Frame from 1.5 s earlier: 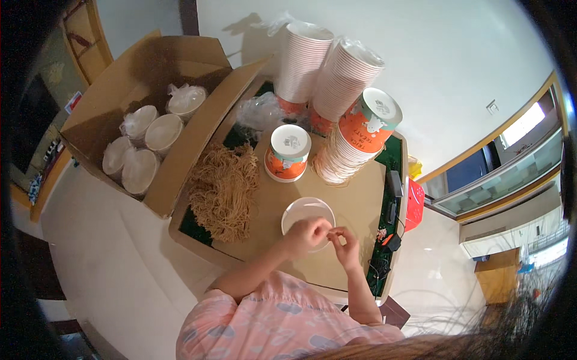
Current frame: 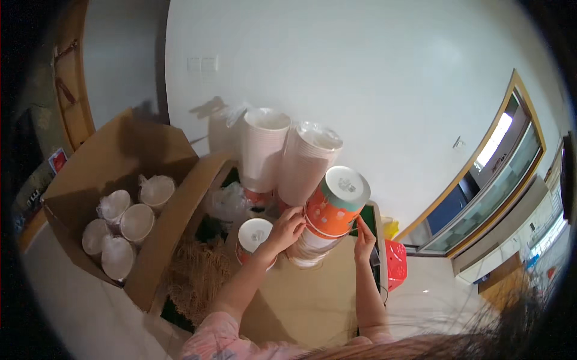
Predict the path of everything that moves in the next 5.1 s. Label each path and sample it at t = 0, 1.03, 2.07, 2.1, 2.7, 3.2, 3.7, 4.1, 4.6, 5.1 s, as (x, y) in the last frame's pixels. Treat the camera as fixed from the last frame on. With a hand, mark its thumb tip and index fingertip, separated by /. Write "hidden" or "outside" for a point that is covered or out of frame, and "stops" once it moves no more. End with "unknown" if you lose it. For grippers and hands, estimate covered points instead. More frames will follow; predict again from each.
orange paper bucket: (255, 239) (256, 249) (257, 259) (256, 258) (258, 257) (262, 252) (275, 301) (285, 303) stops
left hand: (304, 225)/(302, 222) (231, 250)/(230, 249) (231, 256)/(231, 257) (230, 256)/(231, 257) (235, 256)/(236, 256) (230, 248)/(234, 247) (208, 284)/(206, 283) (237, 288)/(237, 288) (249, 327)/(248, 326) (261, 333)/(258, 331)
right hand: (358, 228)/(359, 218) (280, 265)/(278, 266) (282, 263)/(280, 266) (282, 264)/(280, 266) (284, 265)/(284, 263) (294, 252)/(290, 255) (295, 320)/(296, 316) (302, 328)/(301, 321) (282, 340)/(279, 335) (279, 326)/(276, 326)

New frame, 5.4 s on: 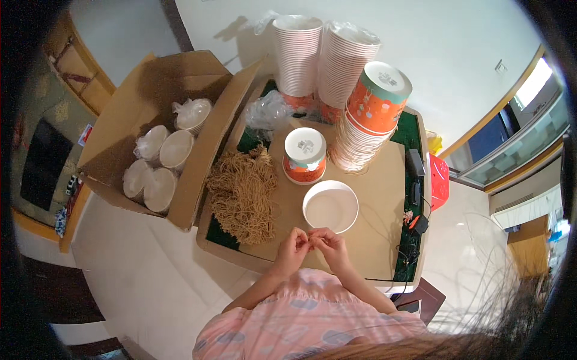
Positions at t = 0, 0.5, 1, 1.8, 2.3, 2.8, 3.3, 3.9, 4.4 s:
orange paper bucket: (330, 207) (330, 207) (312, 214) (319, 206) (320, 206) (322, 208) (322, 208) (323, 213) (321, 214)
piece of tan twine: (308, 238) (303, 237) (310, 241) (322, 248) (322, 248) (340, 227) (329, 243) (343, 225) (344, 225)
left hand: (309, 241)/(305, 239) (292, 229)/(297, 219) (315, 217)/(319, 209) (322, 224)/(328, 215) (336, 228)/(340, 221) (337, 223)/(336, 221) (338, 223)/(334, 208) (346, 227)/(343, 224) (347, 227)/(342, 224)
right hand: (317, 236)/(314, 235) (370, 260)/(370, 261) (362, 246)/(362, 250) (333, 223)/(333, 222) (339, 226)/(337, 226) (349, 227)/(350, 219) (342, 226)/(345, 214) (347, 223)/(352, 215) (349, 225)/(350, 223)

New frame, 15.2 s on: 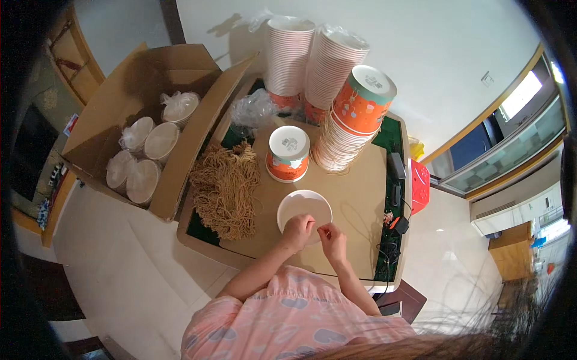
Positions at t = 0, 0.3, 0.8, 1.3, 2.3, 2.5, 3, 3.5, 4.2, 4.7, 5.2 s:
orange paper bucket: (305, 217) (306, 213) (305, 210) (306, 210) (315, 211) (308, 222) (315, 208) (315, 204) (316, 208) (303, 208) (307, 208)
piece of tan twine: (316, 231) (316, 228) (323, 227) (326, 228) (332, 217) (327, 218) (322, 208) (315, 223) (319, 222) (321, 224) (342, 240)
left hand: (312, 222)/(311, 222) (313, 221)/(312, 219) (320, 232)/(318, 227) (324, 229)/(323, 227) (320, 221)/(327, 218) (318, 218)/(327, 211) (307, 215)/(314, 212) (299, 216)/(303, 212) (316, 217)/(318, 213) (312, 222)/(318, 214) (301, 217)/(298, 215)
right hand: (321, 230)/(322, 230) (320, 229)/(320, 228) (326, 228)/(326, 225) (330, 229)/(330, 227) (320, 234)/(320, 222) (333, 228)/(337, 218) (339, 226)/(335, 218) (336, 232)/(333, 228) (328, 224)/(328, 222) (330, 222)/(330, 219) (355, 237)/(354, 233)

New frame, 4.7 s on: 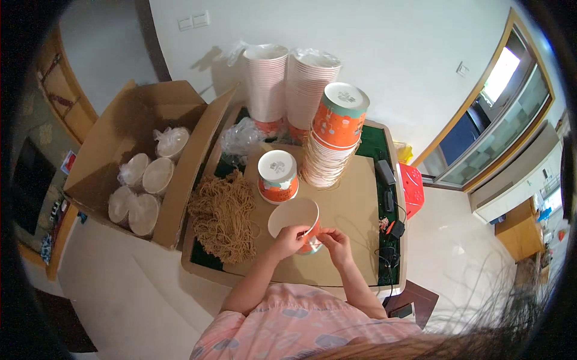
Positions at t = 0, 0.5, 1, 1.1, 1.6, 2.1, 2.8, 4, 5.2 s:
piece of tan twine: (316, 238) (336, 250) (310, 238) (307, 239) (305, 243) (312, 246) (319, 248) (325, 235) (321, 240)
left hand: (307, 238)/(312, 229) (296, 234)/(294, 232) (300, 239)/(303, 233) (301, 240)/(304, 235) (305, 242)/(309, 235) (312, 247)/(316, 239) (316, 245)/(318, 243) stops
right hand: (324, 235)/(324, 232) (347, 245)/(346, 241) (314, 238)/(313, 237) (311, 239)/(312, 239) (308, 246)/(309, 245) (313, 246)/(314, 245) (321, 248)/(320, 248) (331, 234)/(331, 229) (326, 240)/(325, 237)

